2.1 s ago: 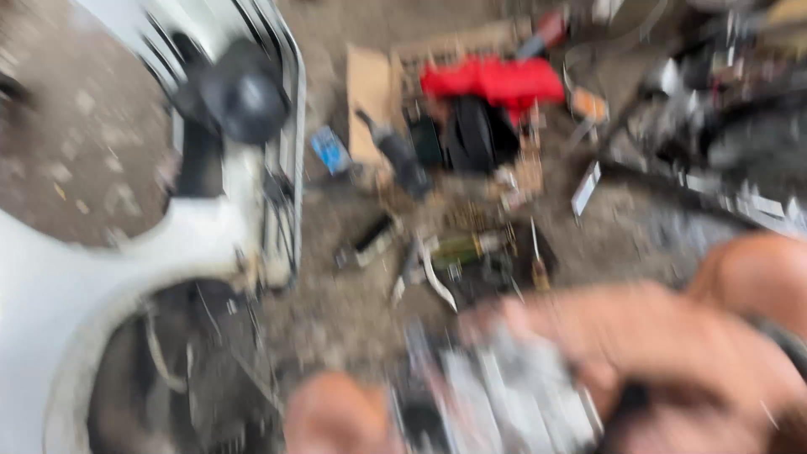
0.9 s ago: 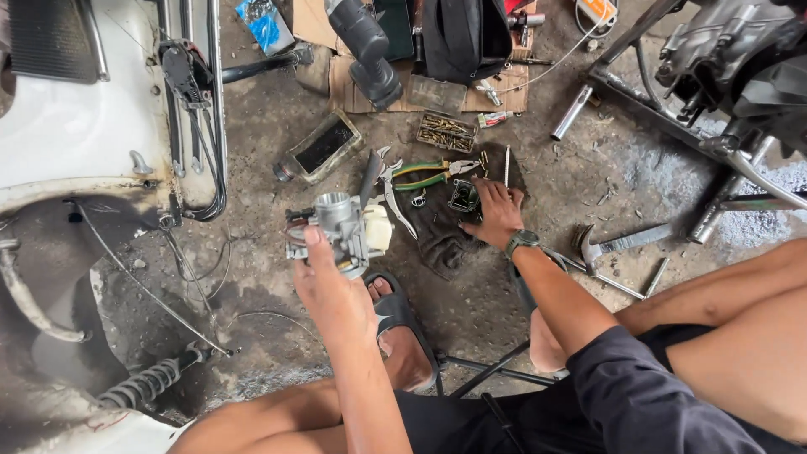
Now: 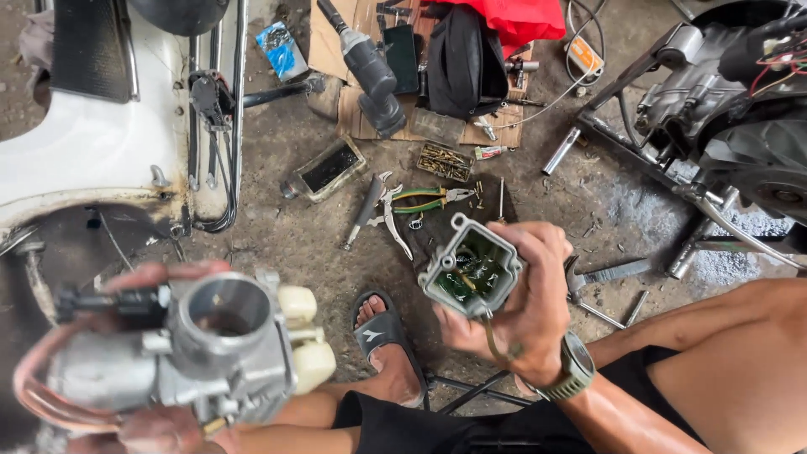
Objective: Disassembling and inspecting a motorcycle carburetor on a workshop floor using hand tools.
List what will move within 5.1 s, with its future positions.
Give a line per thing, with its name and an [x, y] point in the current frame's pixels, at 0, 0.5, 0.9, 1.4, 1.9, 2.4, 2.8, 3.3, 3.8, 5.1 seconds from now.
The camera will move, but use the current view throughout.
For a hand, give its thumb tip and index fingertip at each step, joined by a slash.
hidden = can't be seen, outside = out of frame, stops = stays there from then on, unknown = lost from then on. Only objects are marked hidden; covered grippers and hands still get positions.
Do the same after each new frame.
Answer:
silver carburetor body: [287, 284] [216, 323] [243, 324] [259, 327] [259, 330] [259, 332] [256, 334] [257, 336] [258, 336] [280, 337]
carburetor float bowl: [473, 267] [458, 340] [464, 339] [468, 340] [466, 342] [468, 345] [467, 346] [464, 340] [464, 337] [468, 324]
right hand: [444, 308]/[495, 235] [436, 380]/[477, 299] [444, 380]/[484, 303] [448, 382]/[484, 304] [446, 382]/[480, 306] [449, 382]/[483, 306] [450, 387]/[483, 311] [447, 376]/[479, 303] [447, 374]/[479, 300] [448, 360]/[481, 290]

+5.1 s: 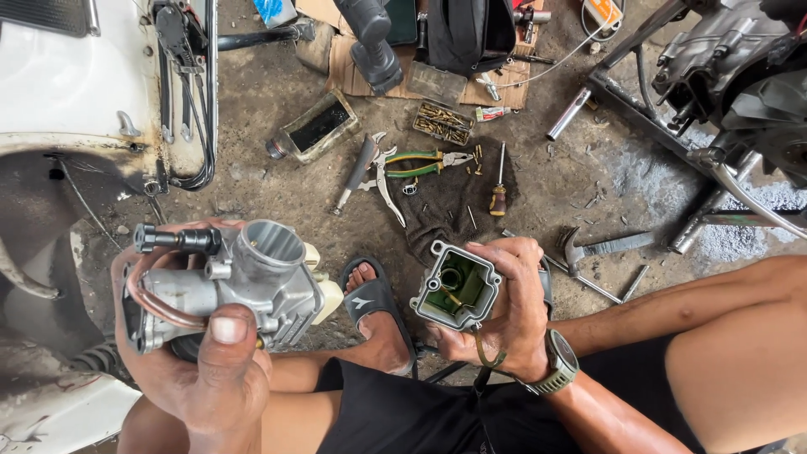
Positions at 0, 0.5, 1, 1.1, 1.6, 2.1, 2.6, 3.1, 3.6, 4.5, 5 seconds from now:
silver carburetor body: [233, 290] [233, 283] [288, 194] [313, 161] [461, 134] outside hidden hidden outside [730, 76] [729, 84]
carburetor float bowl: [458, 286] [463, 280] [553, 267] [581, 270] [732, 246] hidden hidden hidden hidden outside outside
left hand: [233, 314]/[184, 239] [200, 299]/[241, 242] [380, 245]/[323, 148] [434, 214]/[363, 108] [715, 239]/[689, 60] unknown
right hand: [434, 325]/[473, 250] [441, 319]/[480, 243] [516, 313]/[584, 229] [539, 316]/[620, 230] [666, 285]/[786, 211] unknown

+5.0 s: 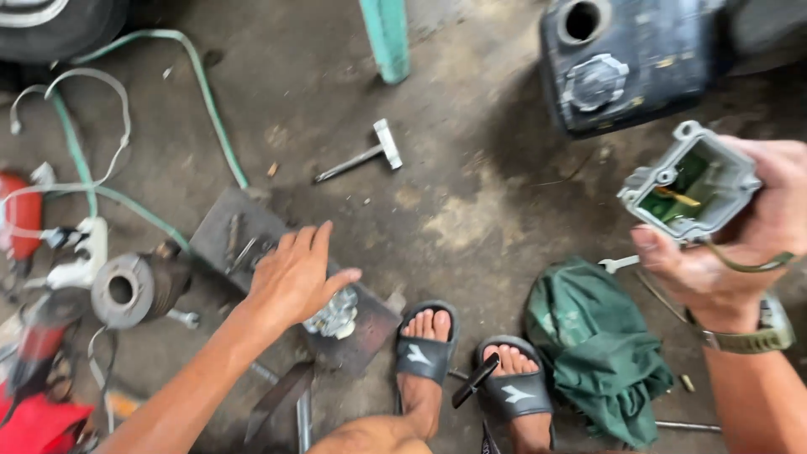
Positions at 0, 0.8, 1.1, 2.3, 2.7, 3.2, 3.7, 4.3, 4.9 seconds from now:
carburetor float bowl: [690, 187] [754, 214] [737, 195] [737, 172] [734, 167] [735, 164] [706, 130] [679, 81] [656, 64]
round fuel tank cap: [595, 82] [597, 81] [602, 82] [613, 79] [609, 84] [610, 74] [534, 80] [539, 71] [527, 67]
left hand: [359, 271]/[330, 221] [608, 110]/[619, 60] [617, 107]/[614, 67] [620, 103]/[598, 62] [581, 113]/[611, 60] [599, 101]/[600, 43] [533, 108]/[526, 64] [544, 100]/[535, 55] [536, 92]/[523, 49]
right hand: [644, 234]/[721, 145] [697, 230]/[795, 195] [681, 209]/[776, 175] [685, 185]/[772, 154] [690, 180]/[766, 153] [692, 177]/[768, 149] [655, 148]/[742, 110] [636, 105]/[717, 56] [626, 91]/[690, 33]

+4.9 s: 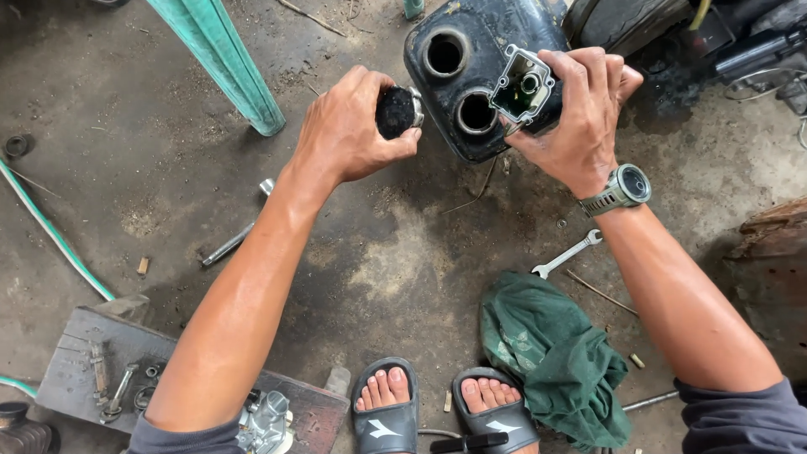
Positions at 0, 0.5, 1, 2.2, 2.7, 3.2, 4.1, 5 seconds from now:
carburetor float bowl: [525, 88] [516, 91] [517, 91] [543, 82] [647, 153] [696, 143] [721, 194] [713, 193]
round fuel tank cap: [398, 111] [407, 109] [421, 104] [442, 92] [477, 98] [475, 104] [478, 110] [480, 110]
left hand: [416, 135]/[390, 91] [424, 134]/[397, 88] [439, 130]/[411, 80] [462, 115]/[437, 67] [489, 130]/[471, 74] [483, 135]/[468, 83] [485, 142]/[472, 87] [461, 115]/[499, 74]
right hand: [504, 118]/[546, 55] [500, 112]/[536, 56] [496, 112]/[534, 57] [517, 114]/[565, 58] [649, 165]/[675, 144] [681, 181]/[709, 150] [677, 205]/[772, 174] [669, 212]/[761, 178]

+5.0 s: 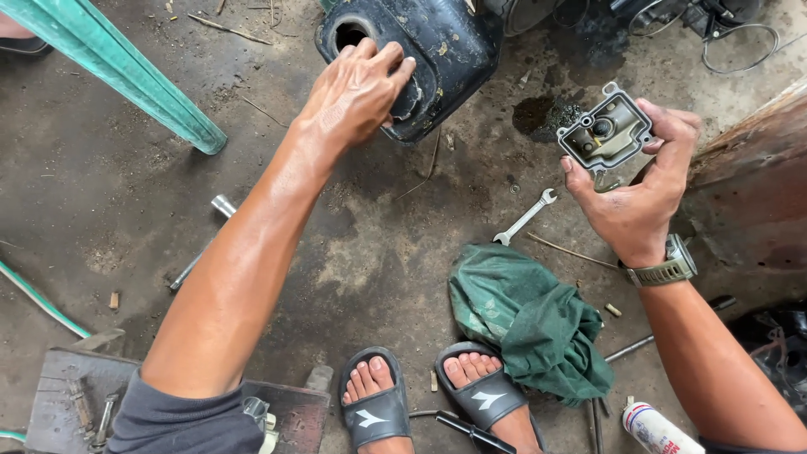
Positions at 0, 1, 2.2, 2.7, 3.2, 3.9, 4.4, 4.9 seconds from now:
carburetor float bowl: [605, 130] [571, 135] [594, 145] [601, 132] [520, 257] [508, 294] [500, 299] [466, 288]
left hand: [380, 101]/[405, 54] [392, 83]/[429, 60] [305, 203]/[228, 63] [347, 197]/[311, 112] [462, 298]/[484, 196] [458, 319]/[488, 244] [448, 325]/[477, 247] [373, 321]/[337, 218]
right hand: [573, 156]/[642, 107] [542, 171]/[602, 111] [593, 163]/[650, 129] [577, 162]/[623, 113] [501, 302]/[532, 210] [491, 344]/[523, 245] [486, 361]/[509, 247] [453, 344]/[469, 242]

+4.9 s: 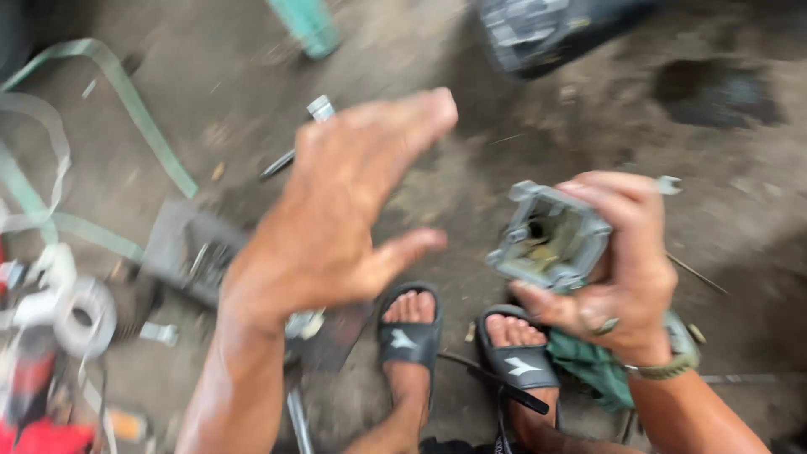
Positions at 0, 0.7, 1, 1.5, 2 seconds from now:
silver carburetor body: [304, 323] [304, 323] [288, 309] [240, 297] hidden
carburetor float bowl: [550, 238] [405, 216] [420, 193] [523, 88] hidden
left hand: [444, 239]/[440, 119] [256, 306]/[249, 283] [265, 302]/[266, 277] [191, 315]/[198, 279] unknown
right hand: [517, 291]/[570, 191] [391, 259]/[408, 177] [412, 243]/[419, 149] [537, 183]/[533, 146] unknown

